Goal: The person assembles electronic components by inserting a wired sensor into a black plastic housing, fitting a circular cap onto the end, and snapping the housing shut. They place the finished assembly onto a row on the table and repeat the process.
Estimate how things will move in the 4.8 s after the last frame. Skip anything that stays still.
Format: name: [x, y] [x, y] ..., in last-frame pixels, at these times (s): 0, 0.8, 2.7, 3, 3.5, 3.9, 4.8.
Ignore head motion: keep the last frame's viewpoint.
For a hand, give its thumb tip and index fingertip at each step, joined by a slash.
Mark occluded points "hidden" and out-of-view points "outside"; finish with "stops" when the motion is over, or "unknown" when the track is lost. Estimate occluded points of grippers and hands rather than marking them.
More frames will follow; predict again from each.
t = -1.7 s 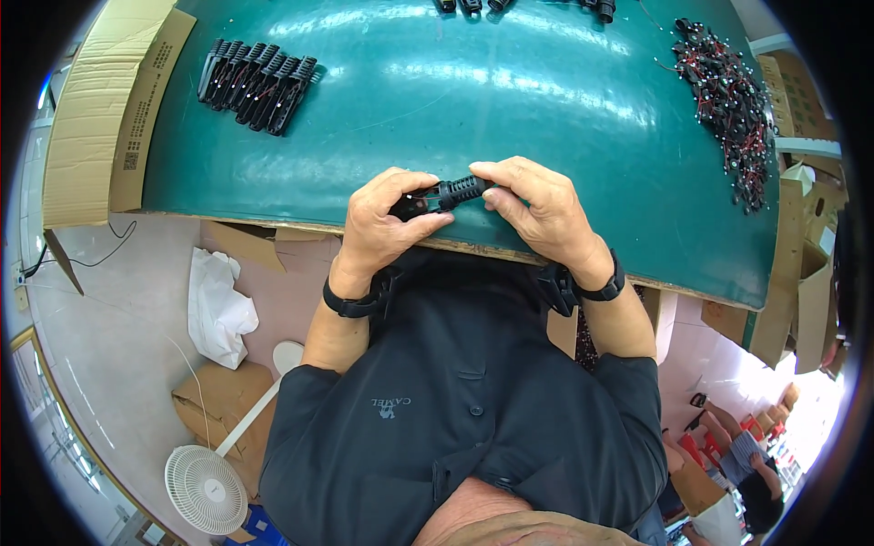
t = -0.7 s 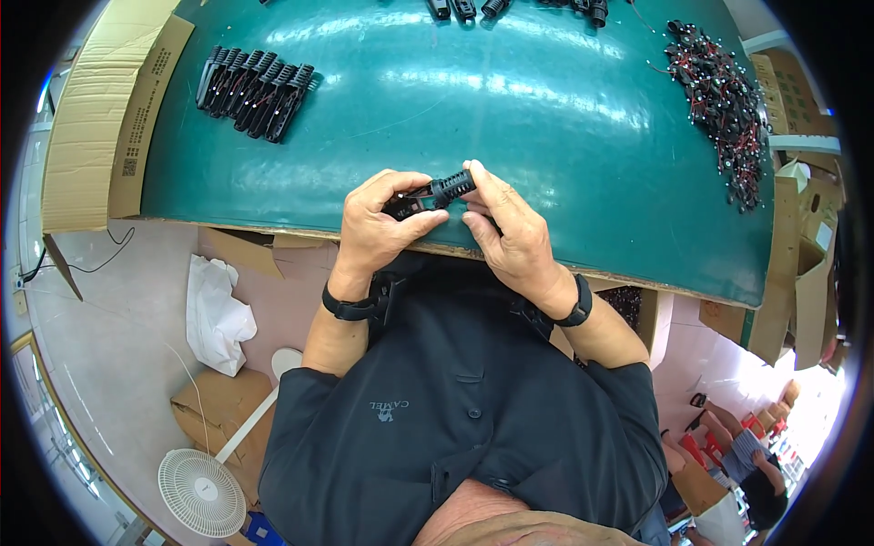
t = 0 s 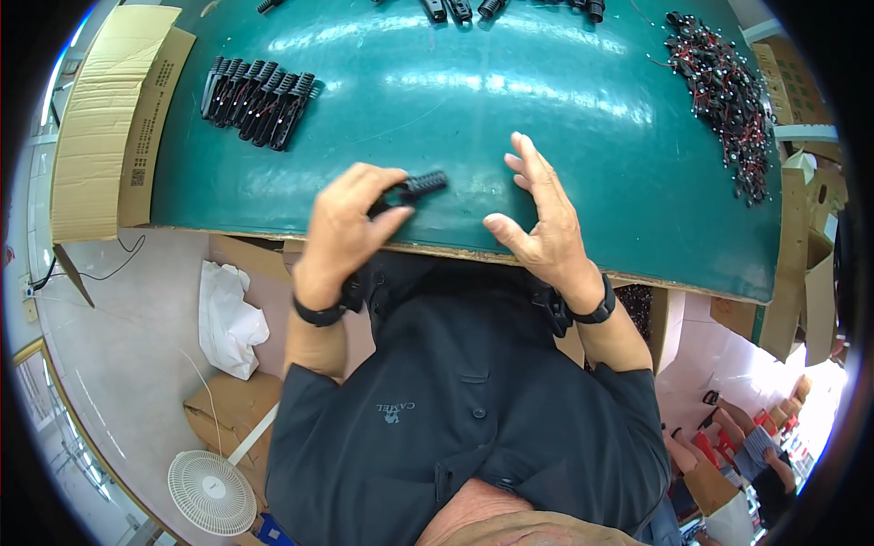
black ribbed plastic housing: [407, 191] [398, 163] [302, 112] [310, 115] [301, 130] [299, 129] [293, 116]
left hand: [404, 212]/[402, 178] [369, 154]/[379, 147] [307, 132]/[291, 110] [322, 135]/[300, 111] [297, 143]/[302, 121] [305, 140]/[291, 121] [290, 161]/[259, 135]
right hand: [481, 222]/[519, 138] [483, 223]/[491, 171] [490, 232]/[493, 188] [490, 233]/[493, 189] [490, 233]/[493, 189] [491, 233]/[493, 190] [489, 161]/[478, 116]

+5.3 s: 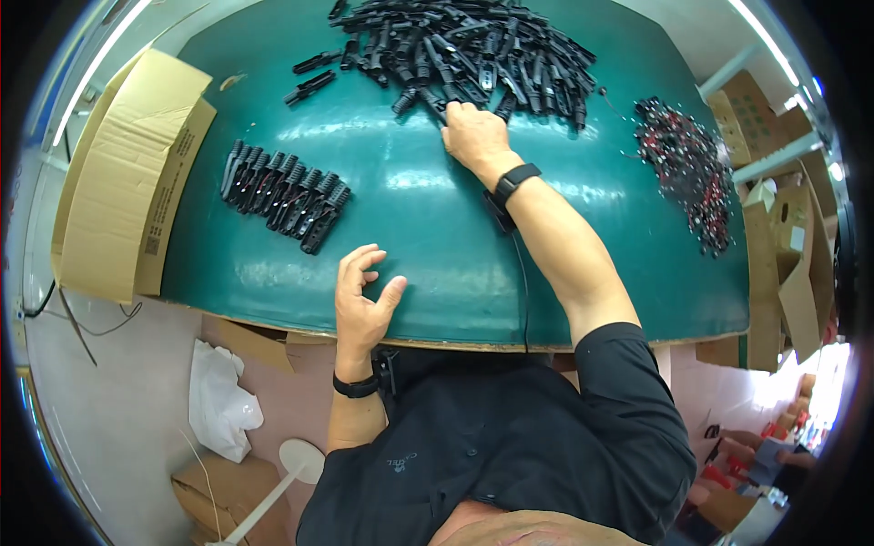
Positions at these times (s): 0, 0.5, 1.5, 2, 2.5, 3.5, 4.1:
black ribbed plastic housing: [436, 105] [451, 208] [423, 269] [424, 268] [435, 278] [452, 283] [452, 284]
round black sensor cap with red wire: hidden hidden hidden [701, 254] [638, 239] hidden [563, 245]
left hand: [403, 281]/[381, 253] [430, 247]/[425, 229] [436, 278]/[421, 244] [440, 277]/[424, 244] [453, 289]/[433, 250] [470, 300]/[453, 263] [464, 297]/[451, 263]
right hand: [443, 130]/[458, 122] [462, 228]/[466, 209] [703, 251]/[702, 257] [695, 249]/[701, 251] [641, 241]/[634, 224] [539, 245]/[536, 238] [554, 255]/[556, 231]

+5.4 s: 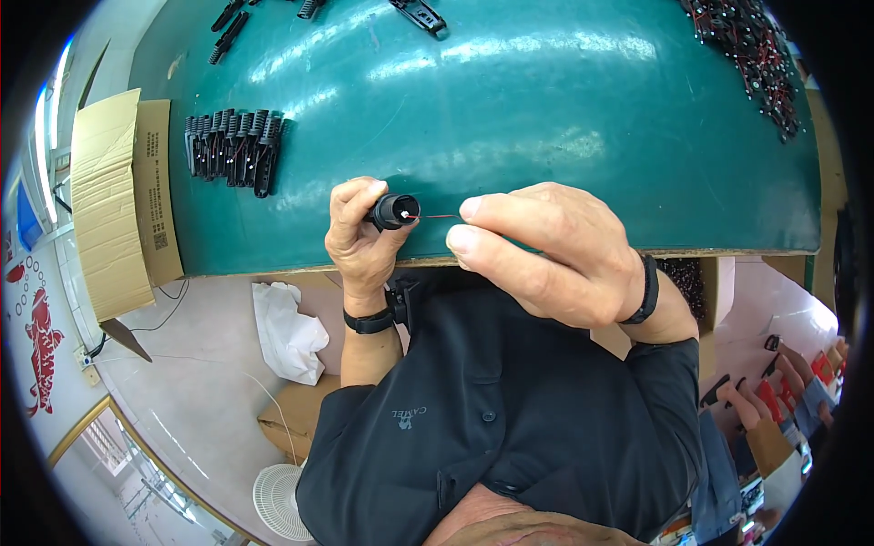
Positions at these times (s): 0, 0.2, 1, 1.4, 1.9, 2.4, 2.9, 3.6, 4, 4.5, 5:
black ribbed plastic housing: [388, 213] [395, 213] [411, 201] [428, 200] [424, 202] [421, 200] [414, 195] [348, 185] [314, 181] [303, 168] [279, 161]
round black sensor cap with red wire: hidden hidden [464, 192] [474, 170] [468, 174] [464, 170] [455, 163] hidden hidden hidden hidden
left hand: [423, 220]/[384, 187] [427, 220]/[389, 186] [432, 213]/[401, 177] [443, 217]/[416, 182] [442, 217]/[418, 180] [441, 214]/[415, 179] [430, 209]/[407, 176] [358, 177]/[356, 179] [324, 200]/[311, 172] [315, 180]/[290, 159] [295, 175]/[257, 162]
right hand: [475, 247]/[465, 234] [463, 240]/[449, 224] [459, 209]/[454, 179] [472, 192]/[470, 159] [469, 190]/[457, 157] [470, 192]/[449, 150] [460, 213]/[448, 145] [475, 223]/[469, 167] [474, 225]/[466, 173] [481, 220]/[471, 177] [468, 73]/[472, 36]

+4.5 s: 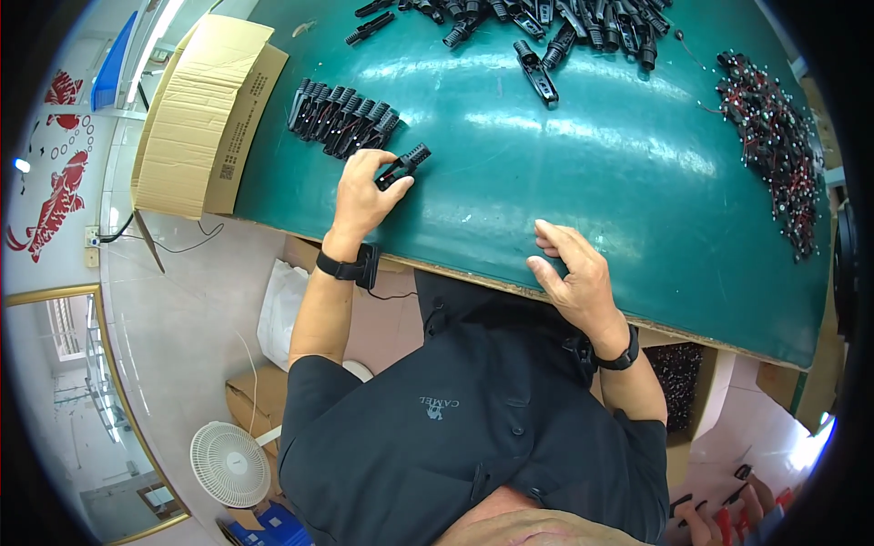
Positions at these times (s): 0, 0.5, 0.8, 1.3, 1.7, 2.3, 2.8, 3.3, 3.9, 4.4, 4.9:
black ribbed plastic housing: [403, 167] [387, 152] stops
black ribbed plastic housing: [537, 74] [537, 74] [539, 70] [533, 201] [506, 212] [475, 210] [461, 212] [467, 212] [460, 226] [453, 226] [469, 224]
round black sensor cap with red wire: hidden hidden hidden hidden hidden hidden [758, 218] [616, 204] [597, 211] [586, 214] [589, 204]
left hand: [406, 182]/[393, 155] [390, 170]/[365, 144] [397, 206]/[373, 183] [519, 223]/[513, 176] [501, 230]/[494, 200] [465, 217]/[447, 184] [453, 207]/[440, 172] [458, 203]/[452, 165] [457, 211]/[446, 172] [465, 220]/[463, 172] [477, 243]/[474, 203]
right hand: [534, 261]/[539, 224] [562, 144]/[573, 116] [542, 92]/[565, 71] [550, 214]/[547, 183] [731, 195]/[739, 184] [777, 207]/[781, 216] [753, 206]/[754, 201] [613, 212]/[610, 190] [587, 203]/[582, 196] [576, 221]/[576, 200] [581, 215]/[583, 187]

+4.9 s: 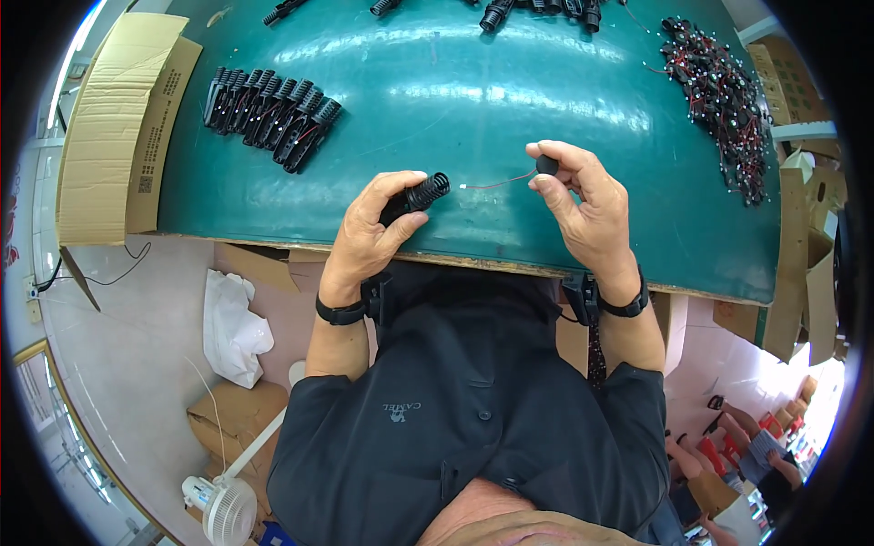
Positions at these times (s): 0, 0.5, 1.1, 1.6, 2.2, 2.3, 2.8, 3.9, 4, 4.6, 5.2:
black ribbed plastic housing: [414, 199] [412, 214] [409, 216] [408, 216] [417, 212] [419, 213] [426, 217] [433, 217] [433, 216] [423, 202] [390, 185]
round black sensor cap with red wire: [546, 165] hidden hidden hidden [470, 205] [474, 200] [477, 197] [474, 202] [475, 202] [463, 188] hidden
left hand: [424, 219]/[416, 176] [425, 233]/[415, 190] [420, 236]/[412, 195] [418, 234]/[413, 196] [428, 230]/[419, 189] [429, 231]/[420, 189] [436, 238]/[430, 197] [442, 238]/[434, 200] [442, 237]/[434, 199] [428, 222]/[417, 185] [395, 173]/[395, 174]
right hand: [538, 176]/[538, 148] [521, 198]/[522, 175] [504, 220]/[500, 188] [490, 220]/[480, 190] [477, 212]/[474, 184] [473, 211]/[472, 182] [477, 210]/[471, 182] [475, 220]/[467, 188] [474, 220]/[468, 187] [473, 233]/[474, 184] [467, 244]/[462, 216]

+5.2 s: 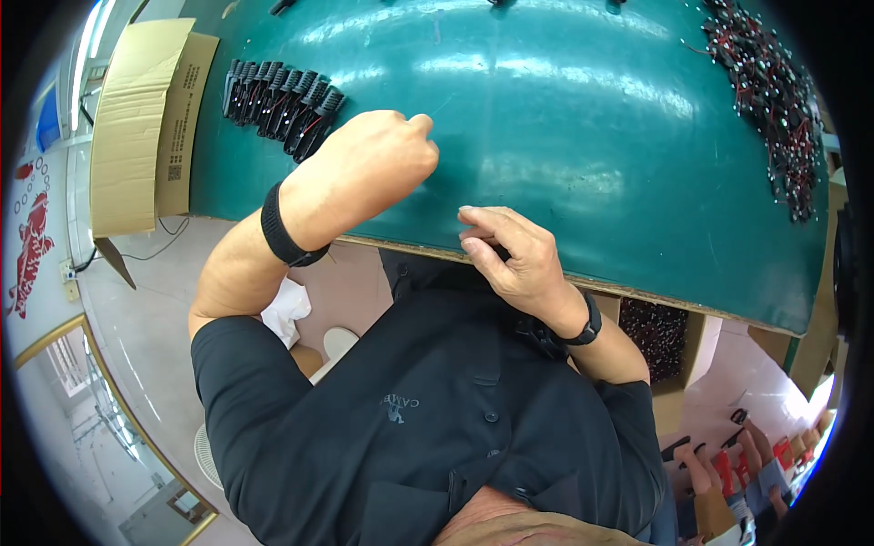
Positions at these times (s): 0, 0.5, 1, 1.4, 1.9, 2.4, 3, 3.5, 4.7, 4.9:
black ribbed plastic housing: [391, 174] [362, 160] [354, 141] [333, 107] [325, 113] stops
black ribbed plastic housing: outside outside outside outside outside [472, 68] [438, 173] [431, 161] stops
round black sensor cap with red wire: hidden hidden hidden hidden hidden hidden hidden [744, 100] [665, 135] [649, 130]
left hand: [396, 162]/[396, 163] [376, 185]/[365, 149] [361, 153]/[347, 127] [336, 121]/[320, 106] [399, 167]/[379, 140] [419, 181]/[395, 140] [446, 192]/[435, 153] [444, 181]/[427, 143] stops
right hand: [470, 237]/[465, 208] [467, 236]/[463, 210] [471, 236]/[465, 212] [472, 242]/[465, 217] [496, 16]/outside [506, 93]/[477, 55] [668, 129]/[672, 108] [736, 104]/[745, 101] [660, 136]/[660, 120] [634, 140]/[629, 127]

